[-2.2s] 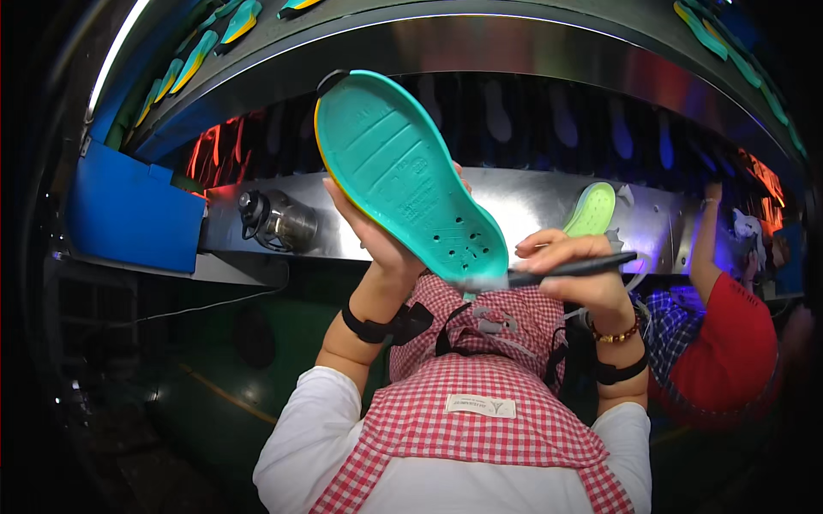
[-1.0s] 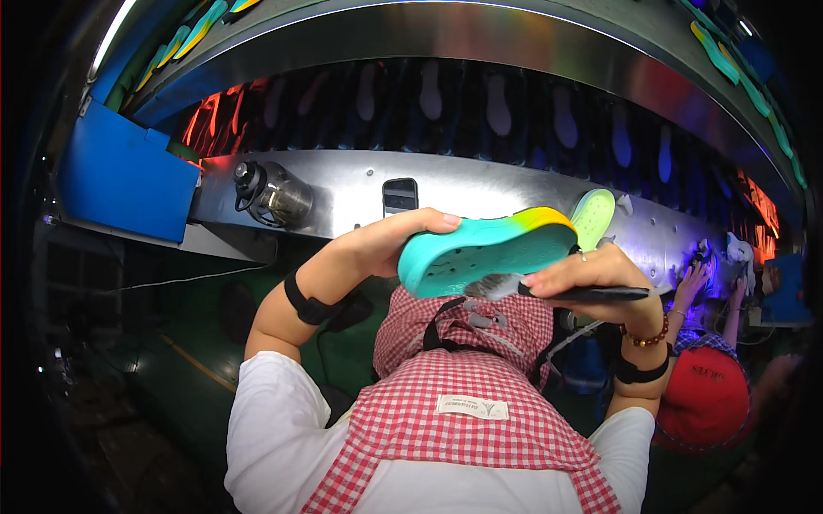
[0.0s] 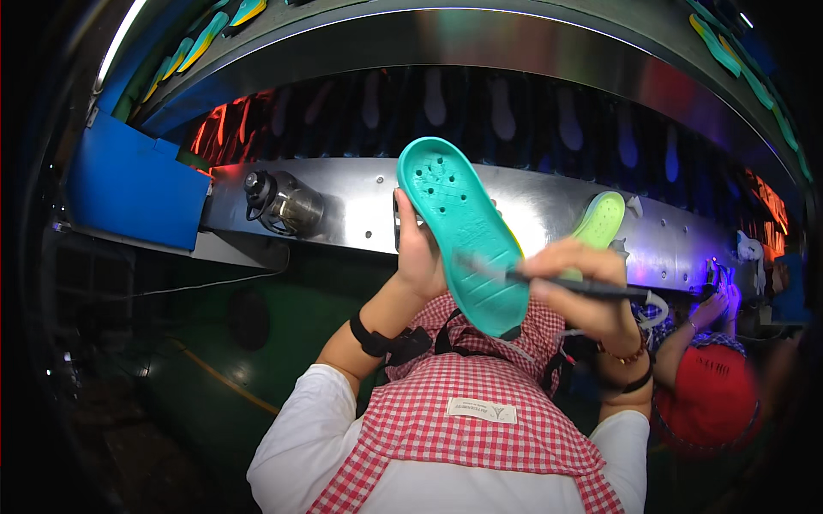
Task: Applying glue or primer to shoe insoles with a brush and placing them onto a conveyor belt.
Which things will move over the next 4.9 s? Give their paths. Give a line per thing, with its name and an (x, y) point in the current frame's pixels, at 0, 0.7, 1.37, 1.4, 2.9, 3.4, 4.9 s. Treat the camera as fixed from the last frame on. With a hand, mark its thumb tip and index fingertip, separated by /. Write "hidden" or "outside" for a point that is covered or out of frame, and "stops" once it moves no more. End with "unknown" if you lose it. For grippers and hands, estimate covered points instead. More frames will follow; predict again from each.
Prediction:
black-handled glue brush: (550, 280) (552, 264) (550, 265) (548, 275) (592, 215) (632, 228) (619, 245)
teal and yellow shoe sole: (463, 236) (451, 166) (492, 143) (492, 143) (516, 212) (493, 46) outside
left hand: (395, 191)/(476, 181) (362, 143)/(446, 124) (419, 164)/(478, 148) (425, 165)/(480, 150) (477, 201)/(513, 203) (432, 39)/(497, 40) outside
right hand: (536, 293)/(529, 270) (563, 274)/(556, 251) (546, 279)/(540, 259) (544, 285)/(536, 267) (581, 214)/(574, 199) (643, 235)/(632, 214) (612, 252)/(614, 235)

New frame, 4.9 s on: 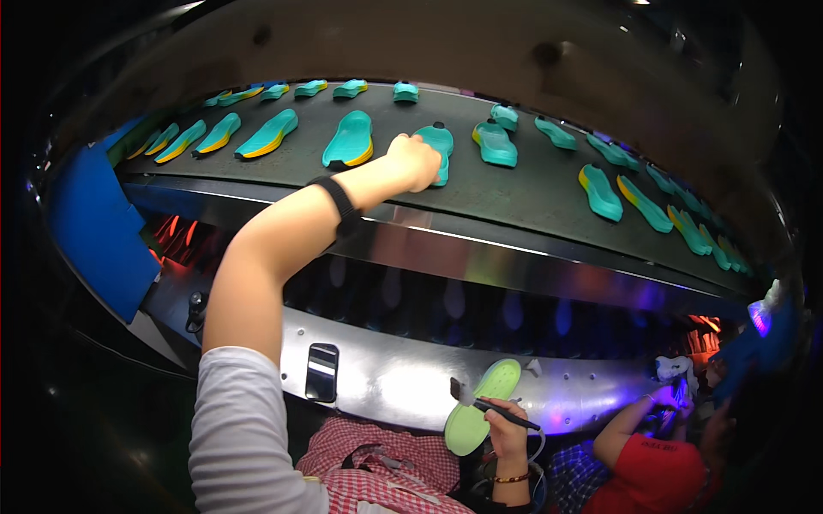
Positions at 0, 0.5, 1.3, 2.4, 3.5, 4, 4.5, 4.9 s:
black-handled glue brush: (494, 409) (504, 394) (405, 412) (417, 451) (420, 413) (436, 458) (444, 447) (445, 459)
teal and yellow shoe sole: (433, 153) (369, 250) (388, 389) (368, 379) (384, 343) (416, 404) (386, 412) (359, 391)
left hand: (434, 185)/(419, 170) (349, 301)/(365, 281) (351, 361)/(397, 361) (322, 347)/(388, 349) (329, 356)/(386, 349) (381, 389)/(413, 395) (361, 380)/(391, 398) (304, 355)/(342, 361)
right hand: (487, 415)/(490, 400) (503, 401)/(504, 382) (396, 412)/(395, 400) (403, 459)/(393, 446) (422, 417)/(415, 406) (432, 470)/(420, 461) (445, 457)/(433, 448) (439, 472)/(433, 457)

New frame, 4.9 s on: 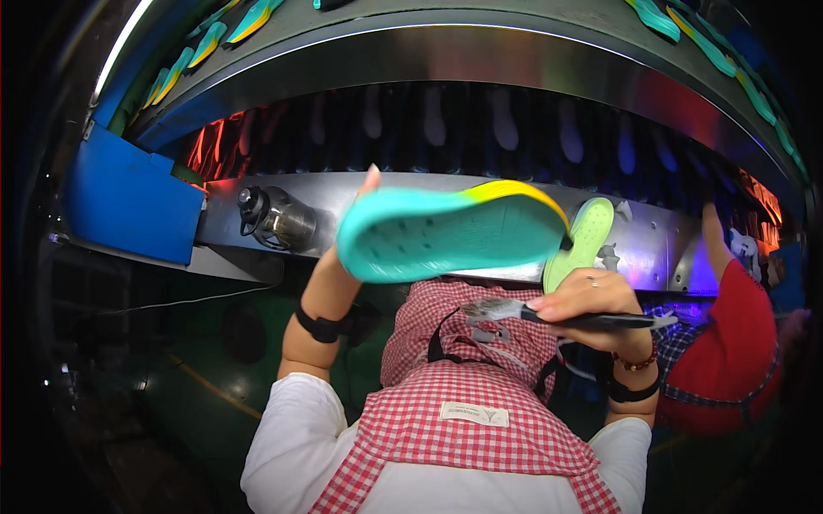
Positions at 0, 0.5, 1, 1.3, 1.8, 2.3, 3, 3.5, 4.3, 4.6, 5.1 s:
black-handled glue brush: (558, 316) (507, 319) (543, 269) (539, 263) (514, 288) (521, 326) (559, 283) (563, 271) (558, 235) (618, 233) (612, 243)
teal and yellow shoe sole: (453, 233) (443, 220) (438, 207) (435, 173) (459, 161) (485, 149) (502, 243) (485, 219) (497, 211) (455, 49) outside
left hand: (372, 205)/(421, 203) (385, 192)/(457, 184) (366, 177)/(449, 157) (367, 160)/(449, 139) unknown
right hand: (550, 334)/(545, 315) (499, 322)/(495, 311) (526, 280)/(521, 259) (542, 274)/(535, 253) (511, 291)/(502, 272) (509, 326)/(501, 312) (566, 292)/(540, 283) (559, 284)/(543, 263) (548, 233)/(548, 213) (624, 239)/(614, 222) (604, 249)/(607, 232)

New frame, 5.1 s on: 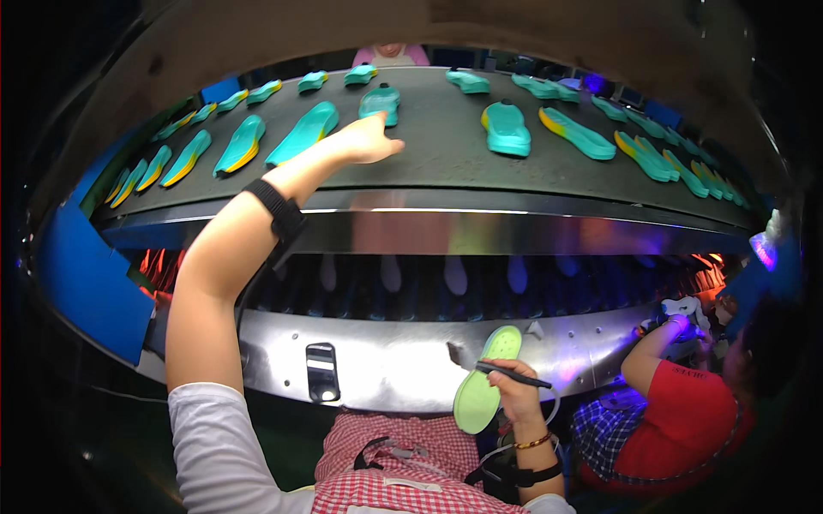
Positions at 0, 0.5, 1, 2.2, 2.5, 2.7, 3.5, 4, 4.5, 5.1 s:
black-handled glue brush: (499, 370) (513, 376) (521, 364) (421, 399) (421, 431) (422, 411) (429, 411) (422, 428) (439, 449) (455, 417)
teal and yellow shoe sole: (379, 105) (383, 132) (365, 276) (385, 395) (351, 382) (328, 367) (310, 360) (372, 359) (391, 399) (361, 396)
left hand: (407, 138)/(391, 116) (385, 168)/(375, 145) (337, 320)/(377, 289) (354, 356)/(405, 348) (315, 351)/(381, 337) (288, 351)/(361, 328) (262, 336)/(330, 310) (335, 358)/(378, 351) (367, 384)/(402, 395) (325, 373)/(368, 378)
right hand: (491, 377)/(492, 362) (507, 380)/(506, 369) (519, 366)/(518, 354) (404, 405)/(399, 388) (412, 433)/(399, 419) (416, 421)/(405, 406) (427, 419)/(417, 403) (413, 439)/(402, 425) (434, 458)/(417, 452) (458, 432)/(446, 418)

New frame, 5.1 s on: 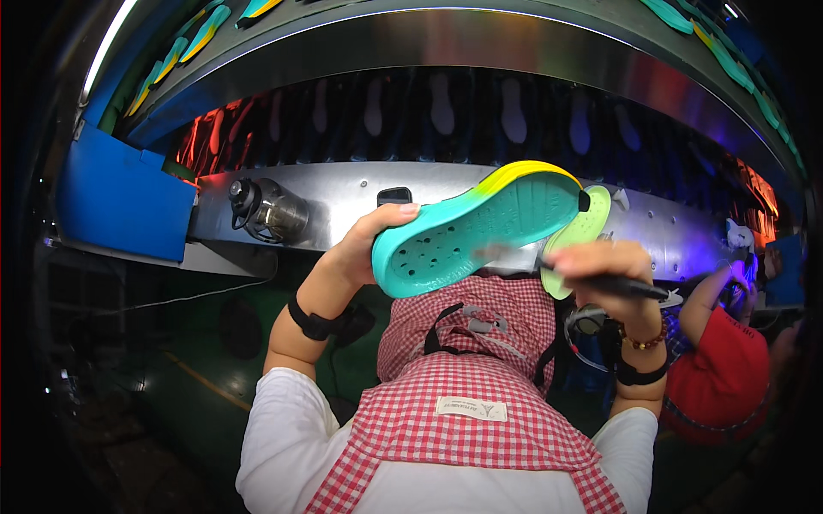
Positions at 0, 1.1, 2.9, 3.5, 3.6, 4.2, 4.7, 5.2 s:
black-handled glue brush: (570, 271) (504, 266) (511, 288) (545, 285) (546, 276) (528, 228) (514, 242) (606, 224)
teal and yellow shoe sole: (478, 229) (439, 221) (503, 214) (467, 245) (465, 240) (483, 204) (472, 197) outside
left hand: (408, 208)/(456, 218) (370, 185)/(467, 177) (446, 192)/(492, 199) (444, 229)/(463, 237) (438, 224)/(459, 231) (436, 196)/(473, 199) (446, 189)/(476, 190) outside
right hand: (568, 291)/(562, 271) (491, 276)/(486, 258) (506, 308)/(494, 294) (545, 295)/(525, 285) (543, 289)/(525, 275) (520, 233)/(510, 219) (504, 243)/(505, 224) (616, 229)/(606, 209)

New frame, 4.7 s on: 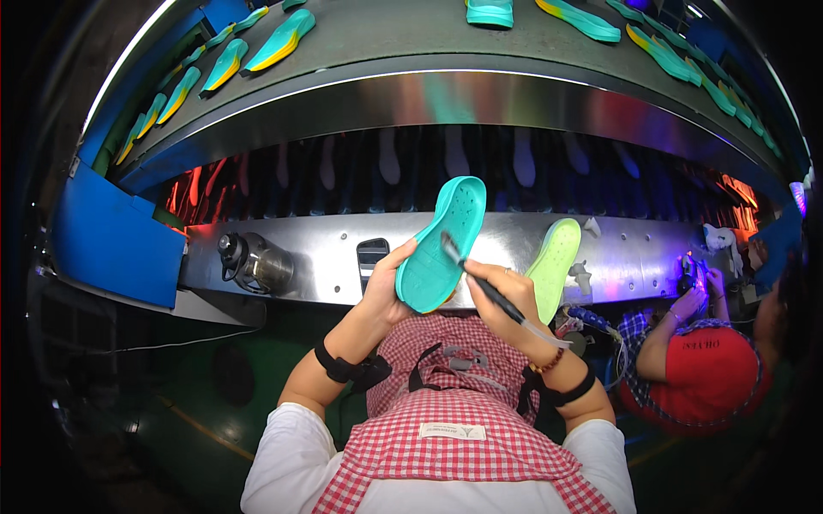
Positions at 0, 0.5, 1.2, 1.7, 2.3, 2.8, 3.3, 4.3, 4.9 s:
black-handled glue brush: (482, 283) (567, 253) (579, 271) (560, 252) (458, 290) (479, 317) (486, 322) (484, 333) (512, 333)
teal and yellow shoe sole: (441, 245) (366, 5) (338, 26) (338, 26) (338, 26) (338, 26) (338, 26) hidden hidden
teal and yellow shoe sole: (489, 12) (489, 12) (469, 18) (426, 251) (437, 266) (437, 284) (382, 249) (475, 243) (453, 300)
left hand: (415, 242)/(445, 238) (330, 47)/(373, 31) (484, 34)/(466, 17) (396, 232)/(453, 234) (385, 246)/(436, 232) (384, 244)/(446, 231) (315, 246)/(402, 212) (407, 249)/(454, 251) (416, 275)/(450, 290)
right hand: (473, 285)/(472, 268) (578, 256)/(567, 239) (580, 274)/(578, 258) (562, 255)/(557, 240) (451, 293)/(448, 282) (464, 328)/(454, 309) (480, 334)/(474, 321) (479, 350)/(466, 337) (520, 349)/(503, 342)

